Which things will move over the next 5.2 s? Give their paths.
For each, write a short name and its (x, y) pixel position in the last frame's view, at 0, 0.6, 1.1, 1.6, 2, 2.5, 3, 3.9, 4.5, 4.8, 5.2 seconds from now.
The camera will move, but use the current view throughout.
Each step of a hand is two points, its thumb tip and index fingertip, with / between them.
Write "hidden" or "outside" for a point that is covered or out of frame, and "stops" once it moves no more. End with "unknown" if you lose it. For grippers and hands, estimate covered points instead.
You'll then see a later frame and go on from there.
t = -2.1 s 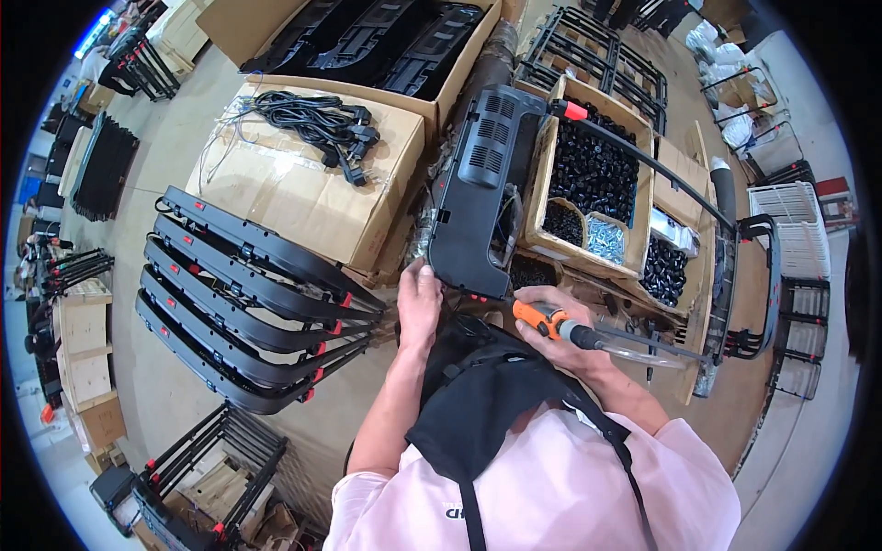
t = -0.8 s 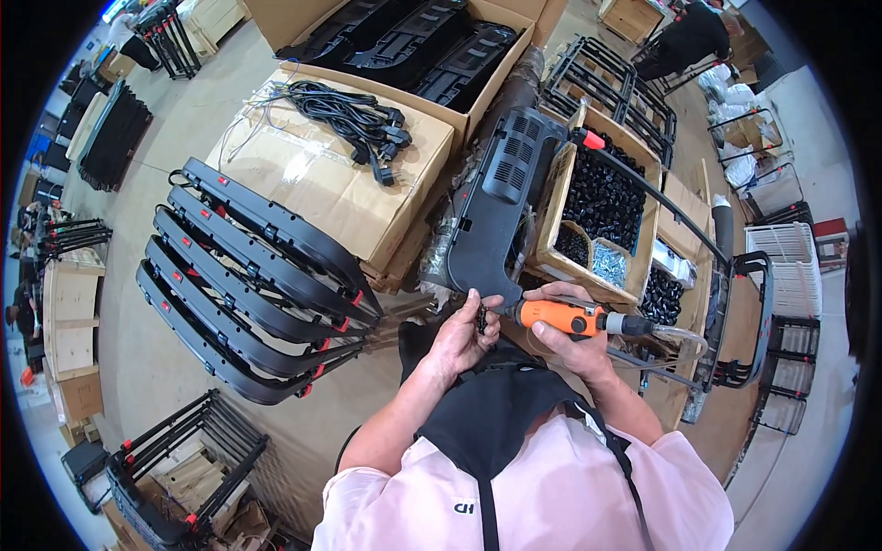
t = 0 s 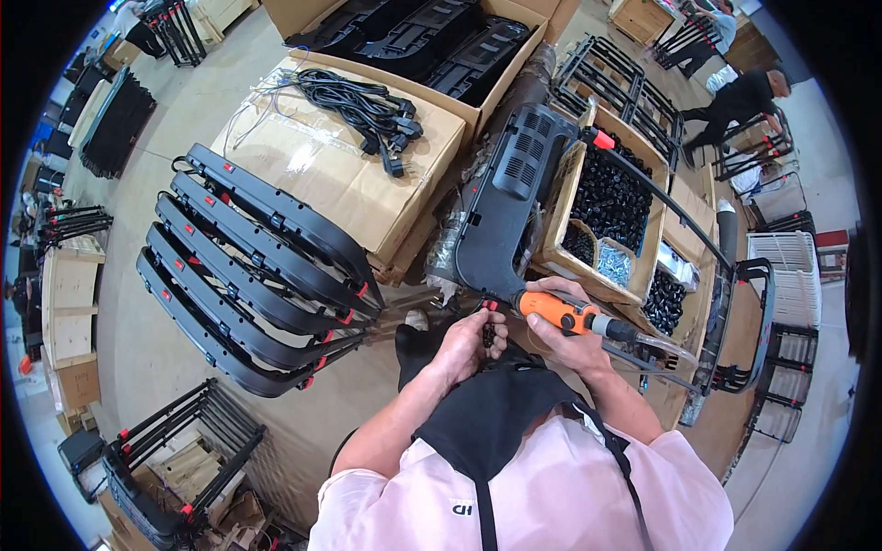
orange pneumatic screwdriver: (562, 314) (524, 317) (525, 310) (552, 296) (553, 282) (543, 248) (514, 233) (508, 232) (609, 217) (636, 219) (644, 213)
handful of small black screws: (488, 333) hidden hidden (471, 306) (471, 298) (484, 289) (467, 296) (455, 307) (487, 264) (523, 231) (555, 214)
left hand: (486, 308)/(502, 320) (479, 311)/(493, 314) (470, 301)/(482, 301) (465, 277)/(480, 282) (468, 271)/(483, 271) (474, 263)/(495, 267) (467, 272)/(483, 279) (454, 285)/(469, 295) (485, 238)/(497, 239) (519, 201)/(529, 209) (554, 185)/(563, 194)
right hand: (533, 321)/(542, 285) (499, 318)/(502, 289) (501, 315)/(502, 286) (517, 307)/(528, 267) (520, 293)/(528, 254) (509, 255)/(522, 218) (483, 244)/(489, 216) (477, 246)/(483, 217) (581, 225)/(585, 190) (614, 221)/(619, 192) (625, 210)/(631, 189)

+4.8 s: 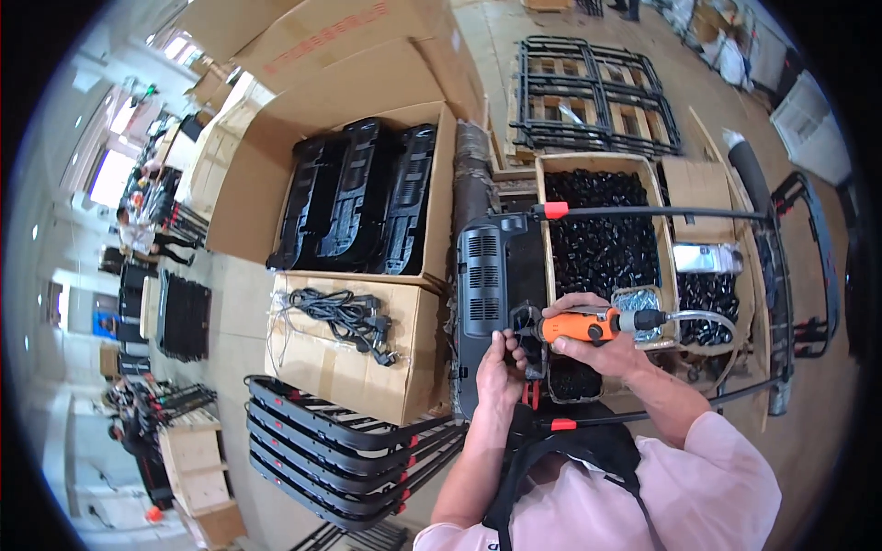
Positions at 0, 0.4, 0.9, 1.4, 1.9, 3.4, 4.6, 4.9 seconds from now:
orange pneumatic screwdriver: (586, 325) (602, 300) (589, 215) (555, 182) (540, 189) (514, 176) (506, 180) (504, 199)
handful of small black screws: (510, 357) (535, 324) (560, 295) (556, 296) (546, 274) (546, 269) (523, 269) (503, 259)
left hand: (495, 333)/(509, 332) (523, 295)/(537, 298) (544, 276)/(557, 274) (551, 275)/(564, 272) (534, 251)/(547, 250) (536, 250)/(546, 245) (502, 249)/(515, 243) (481, 247)/(491, 240)
right hand: (558, 346)/(559, 304) (577, 313)/(581, 279) (562, 228)/(567, 196) (534, 200)/(535, 179) (526, 210)/(525, 195) (494, 198)/(491, 176) (488, 205)/(486, 183) (484, 224)/(483, 192)

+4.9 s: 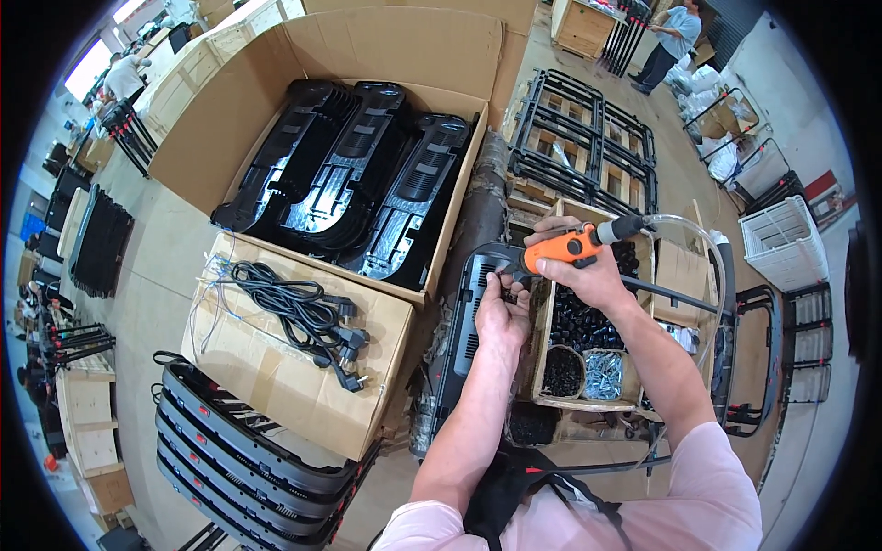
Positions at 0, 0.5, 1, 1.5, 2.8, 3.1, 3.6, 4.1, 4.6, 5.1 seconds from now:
orange pneumatic screwdriver: (568, 247) (558, 257) (510, 241) (493, 242) (481, 224) (471, 223) (480, 231) (484, 236) (491, 237) (492, 237)
handful of small black screws: (509, 295) (501, 296) (515, 326) (523, 344) hidden hidden hidden hidden hidden hidden
left hand: (487, 275)/(501, 271) (477, 274)/(492, 271) (499, 306)/(516, 304) (512, 325)/(530, 321) (500, 212)/(481, 218) (495, 214)/(477, 218) (500, 217)/(481, 220) (417, 221)/(434, 235) (488, 369)/(498, 367) (487, 381)/(498, 376)
right hand: (540, 266)/(541, 228) (528, 277)/(529, 236) (489, 264)/(490, 230) (478, 265)/(478, 238) (464, 268)/(471, 245) (462, 269)/(468, 248) (465, 268)/(471, 246) (467, 266)/(471, 246) stops

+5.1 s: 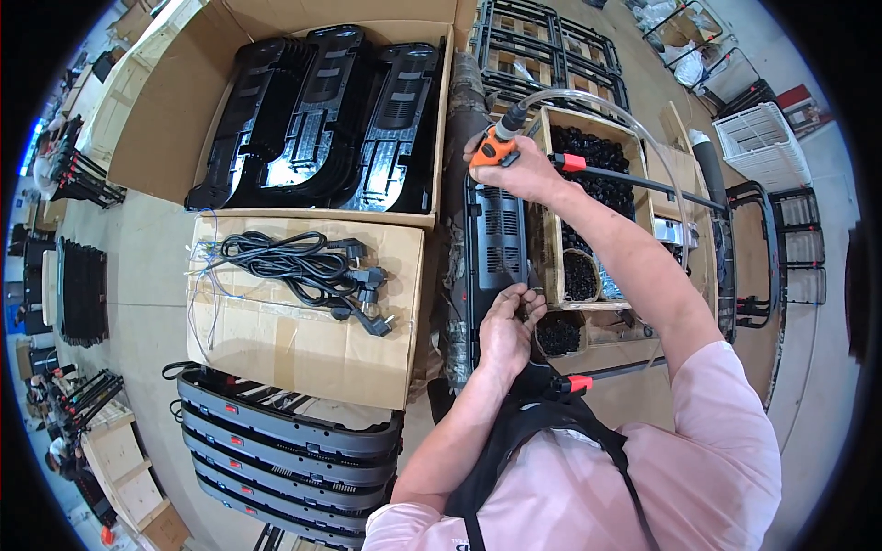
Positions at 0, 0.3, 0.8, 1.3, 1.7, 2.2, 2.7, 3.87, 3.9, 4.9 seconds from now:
orange pneumatic screwdriver: (496, 143) (497, 144) (679, 157) (738, 263) (716, 282) (623, 225) stops
black plastic foot cap: hidden hidden hidden hidden hidden (577, 287) (581, 335) (572, 323) (571, 324) (525, 338)
black plastic foot cap: hidden hidden hidden hidden hidden (575, 296) (580, 346) (568, 344) (567, 345) (521, 360)
left hand: (513, 295)/(522, 287) (514, 302)/(523, 295) (557, 322)/(562, 322) (591, 263)/(585, 256) (561, 233)/(560, 223) (575, 279)/(576, 276) (578, 324)/(579, 318) (575, 319)/(577, 316) (574, 320)/(577, 317) (512, 332)/(527, 338)
right hand: (477, 174)/(473, 154) (474, 175)/(472, 154) (619, 168)/(612, 128) (708, 264)/(706, 244) (679, 289)/(679, 271) (591, 231)/(593, 227) (598, 284)/(591, 270) (598, 311)/(596, 305) (597, 313)/(595, 307) (536, 348)/(528, 330)

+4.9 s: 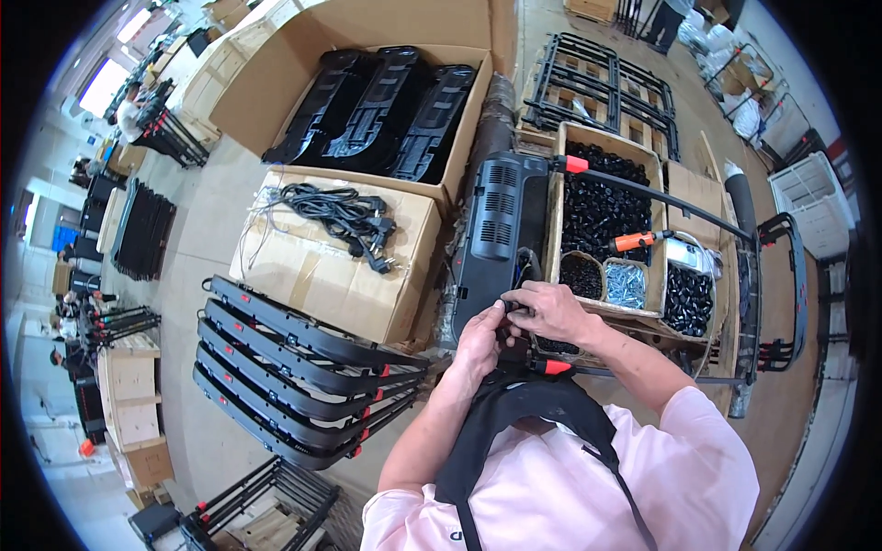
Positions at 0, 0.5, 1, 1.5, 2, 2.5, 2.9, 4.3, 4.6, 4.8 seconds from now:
black plastic foot cap: (504, 332) (489, 336) (473, 340) (501, 307) (510, 295) hidden hidden hidden hidden hidden
left hand: (499, 302)/(514, 311) (477, 335)/(487, 327) (470, 323)/(484, 320) (491, 305)/(501, 300) (497, 296)/(510, 300) (485, 285)/(506, 285) (492, 304)/(512, 304) (549, 253)/(549, 262) (550, 257)/(566, 262) (555, 256)/(570, 260)
right hand: (514, 315)/(510, 298) (471, 299)/(468, 283) (485, 287)/(480, 276) (501, 281)/(494, 273) (510, 297)/(507, 284) (493, 221)/(494, 210) (481, 199)/(475, 185) (570, 282)/(569, 281) (575, 273)/(571, 267) (603, 262)/(602, 260)

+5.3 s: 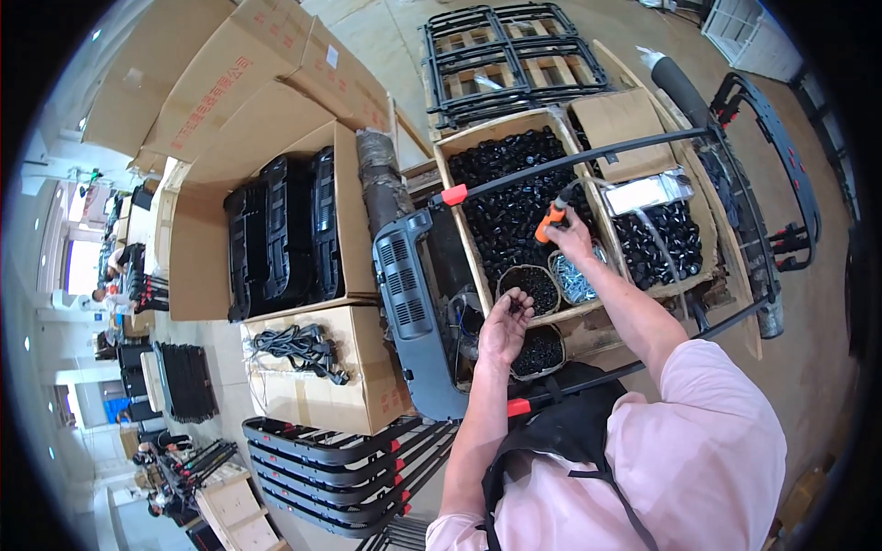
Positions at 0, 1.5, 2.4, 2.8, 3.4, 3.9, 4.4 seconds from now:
orange pneumatic screwdriver: (553, 218) (466, 307) (376, 258) (359, 256) (346, 251) (374, 296) (386, 298)
handful of small black screws: (517, 306) (462, 319) hidden hidden hidden (426, 314) (430, 315)
left hand: (507, 296)/(518, 292) (442, 305)/(454, 300) (447, 313)/(460, 305) (440, 320)/(451, 313) (433, 315)/(446, 308) (407, 303)/(415, 295) (408, 304)/(418, 291)
right hand: (546, 228)/(553, 209) (466, 311)/(468, 276) (386, 262)/(388, 230) (371, 260)/(371, 231) (367, 263)/(363, 246) (389, 299)/(386, 264) (400, 304)/(398, 268)

